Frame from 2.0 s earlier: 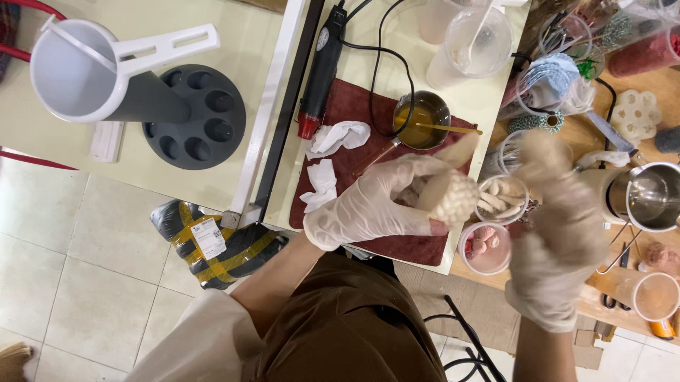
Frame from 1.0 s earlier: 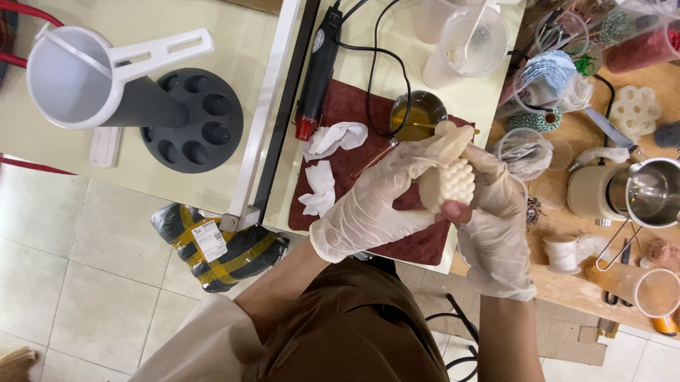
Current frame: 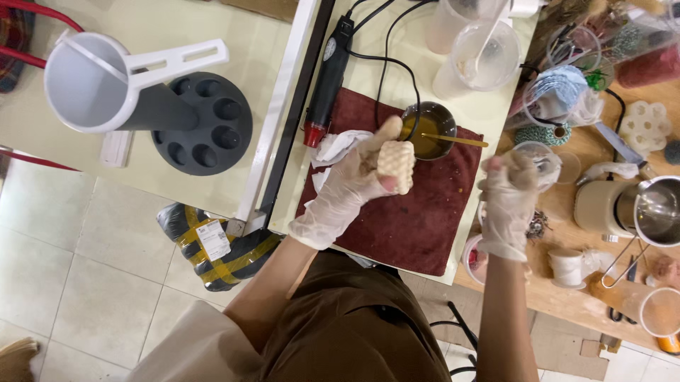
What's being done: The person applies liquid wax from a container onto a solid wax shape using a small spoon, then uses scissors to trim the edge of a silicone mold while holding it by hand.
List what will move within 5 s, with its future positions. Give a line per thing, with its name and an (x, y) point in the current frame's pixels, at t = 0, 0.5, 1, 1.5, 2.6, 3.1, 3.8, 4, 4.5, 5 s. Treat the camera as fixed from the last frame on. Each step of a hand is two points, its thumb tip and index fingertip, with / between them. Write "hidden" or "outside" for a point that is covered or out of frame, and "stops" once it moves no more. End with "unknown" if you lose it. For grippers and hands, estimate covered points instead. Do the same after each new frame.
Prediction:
cream woven wax basket: (395, 167) (378, 169) (387, 160) (403, 155) (419, 156) (412, 157) (416, 155) stops
long gold spoon: (454, 139) (457, 138) (469, 133) (549, 105) (523, 118) (535, 122) (483, 166) (489, 166) (475, 193) hidden
left hand: (399, 182)/(401, 122) (341, 137)/(415, 136) (368, 142)/(417, 129) (380, 127)/(411, 122) (400, 132)/(432, 121) (395, 132)/(429, 130) (399, 132)/(404, 140) (398, 133)/(413, 132) (398, 131)/(449, 120) (408, 116)/(460, 109)
right hand: (490, 152)/(504, 144) (464, 137)/(461, 133) (507, 133)/(493, 132) (555, 160)/(535, 170) (494, 156)/(487, 149) (484, 159)/(482, 159) (465, 191)/(455, 199) (470, 188)/(465, 202) (464, 199)/(471, 205) (488, 212)/(485, 217)

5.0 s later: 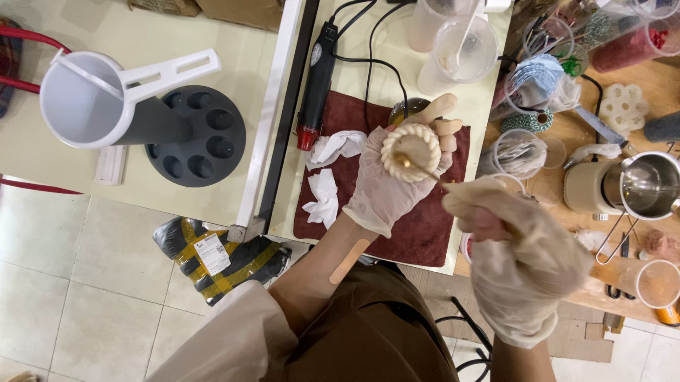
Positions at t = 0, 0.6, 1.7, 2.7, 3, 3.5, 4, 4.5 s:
cream woven wax basket: (410, 152) (415, 151) (425, 154) (411, 168) (410, 170) (364, 191) (372, 176) (393, 174)
long gold spoon: (438, 179) (432, 188) (477, 183) (480, 175) (466, 176) (445, 128) (475, 135) (457, 174)
left hand: (396, 116)/(445, 106) (396, 117)/(435, 107) (405, 132)/(449, 120) (392, 142)/(429, 143) (391, 142)/(428, 152) (347, 159)/(386, 175) (363, 154)/(394, 162) (386, 154)/(421, 161)
right hand: (478, 197)/(475, 202) (454, 206)/(457, 204) (505, 185)/(506, 181) (509, 162)/(496, 174) (492, 178)/(481, 181) (464, 125)/(457, 125) (510, 128)/(501, 134) (497, 175)/(484, 174)

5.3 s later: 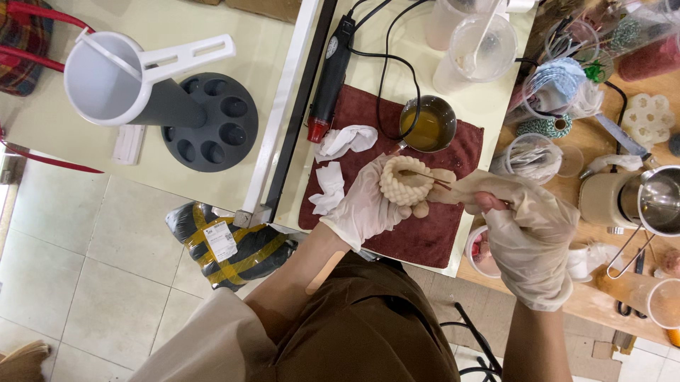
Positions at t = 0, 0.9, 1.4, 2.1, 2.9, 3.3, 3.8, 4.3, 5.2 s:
cream woven wax basket: (406, 180) (382, 184) (339, 185) (361, 157) (376, 140) (378, 138) (378, 135) (387, 142) (421, 218)
long gold spoon: (449, 187) (508, 168) (427, 185) (449, 184) (438, 175) (437, 172) (472, 179) (462, 139) (452, 152)
left hand: (396, 152)/(418, 164) (377, 150)/(402, 185) (345, 164)/(346, 201) (380, 153)/(359, 171) (398, 140)/(379, 145) (398, 141)/(379, 146) (406, 129)/(377, 155) (397, 111)/(407, 148) (400, 186)/(462, 198)
right hand: (481, 191)/(478, 189) (546, 174)/(532, 177) (461, 177)/(448, 176) (483, 179)/(467, 177) (461, 177)/(455, 170) (463, 176)/(456, 170) (511, 179)/(494, 174) (494, 139)/(482, 139) (525, 169)/(525, 166)

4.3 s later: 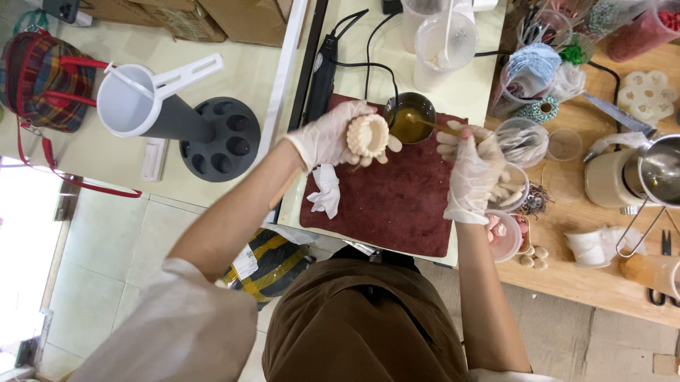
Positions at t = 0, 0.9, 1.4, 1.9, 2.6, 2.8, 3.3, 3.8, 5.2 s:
cream woven wax basket: (368, 136) (387, 193) (385, 186) (382, 185) (376, 185) (374, 185) (367, 186) (365, 185) (375, 140)
long gold spoon: (438, 127) (421, 136) (421, 136) (421, 136) (421, 136) (421, 136) (421, 136) (421, 136) (461, 145)
left hand: (373, 107)/(387, 140) (367, 166)/(422, 170) (351, 166)/(399, 159) (361, 157)/(388, 159) (415, 231)/(366, 140) (411, 210)/(359, 141) (395, 196)/(354, 141) (390, 199)/(351, 138) (392, 163)/(370, 109)
right hand: (469, 125)/(459, 127) (493, 145)/(497, 144) (371, 216)/(406, 138) (390, 206)/(380, 146) (406, 182)/(388, 151) (408, 183)/(382, 147) (414, 181)/(384, 151) (375, 208)/(382, 145) (517, 146)/(506, 144)

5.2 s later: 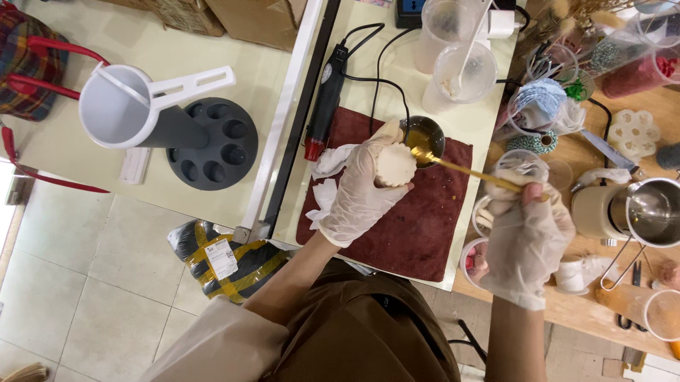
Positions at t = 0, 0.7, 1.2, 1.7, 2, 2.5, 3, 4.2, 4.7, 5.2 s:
cream woven wax basket: (394, 166) (390, 163) (391, 161) (392, 161) (391, 161) (387, 160) (387, 160) (387, 161) (387, 161) (381, 166)
long gold spoon: (478, 175) (460, 187) (454, 189) (459, 183) (464, 181) (467, 179) (454, 187) (459, 173) (455, 186) (472, 161)
left hand: (409, 188)/(393, 134) (408, 185)/(386, 136) (413, 188)/(388, 135) (413, 190)/(389, 132) (414, 189)/(388, 135) (413, 185)/(379, 127) (413, 185)/(379, 129) (413, 188)/(381, 133) (412, 188)/(380, 133) (405, 191)/(374, 142)
right hand: (541, 188)/(528, 184) (525, 201)/(511, 199) (520, 200)/(508, 194) (523, 197)/(509, 197) (524, 195)/(510, 196) (533, 197)/(517, 195) (518, 199)/(507, 199) (519, 190)/(507, 187) (520, 194)/(506, 195) (533, 184)/(525, 176)

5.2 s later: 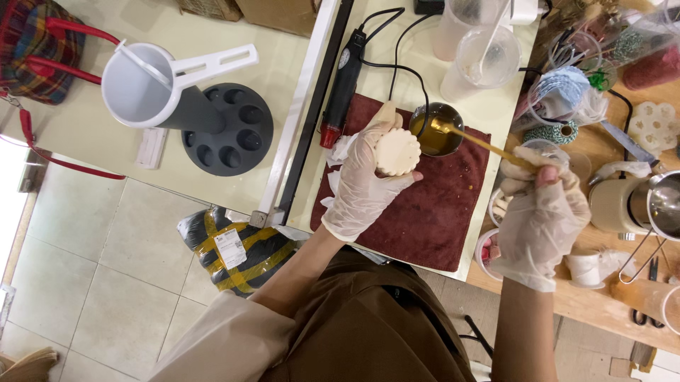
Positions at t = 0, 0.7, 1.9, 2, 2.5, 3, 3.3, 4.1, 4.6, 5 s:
cream woven wax basket: (396, 153) (358, 159) (451, 202) (452, 199) (428, 201) (428, 201) (428, 201) (428, 201) (428, 201) hidden
long gold spoon: (491, 147) (456, 146) (465, 145) stops
crumpled white tissue: (331, 189) (331, 189) (331, 189) (331, 189) (331, 189) (346, 192) (347, 200) (357, 196) (331, 203) (357, 206)
left hand: (421, 177)/(392, 126) (383, 179)/(353, 123) (460, 227)/(462, 181) (456, 222)/(462, 180) (424, 248)/(424, 203) (342, 211)/(332, 205) (329, 214)/(324, 213) (315, 216)/(321, 181) (303, 221)/(297, 218) (327, 219)/(324, 212)
right hand: (555, 169)/(546, 163) (485, 163)/(490, 149) (466, 219)/(468, 214) (460, 226)/(469, 217) (457, 236)/(463, 226) (434, 218)/(439, 198) (348, 206)/(351, 183) (361, 214)/(362, 209) (315, 219)/(317, 213) (353, 214)/(351, 213)

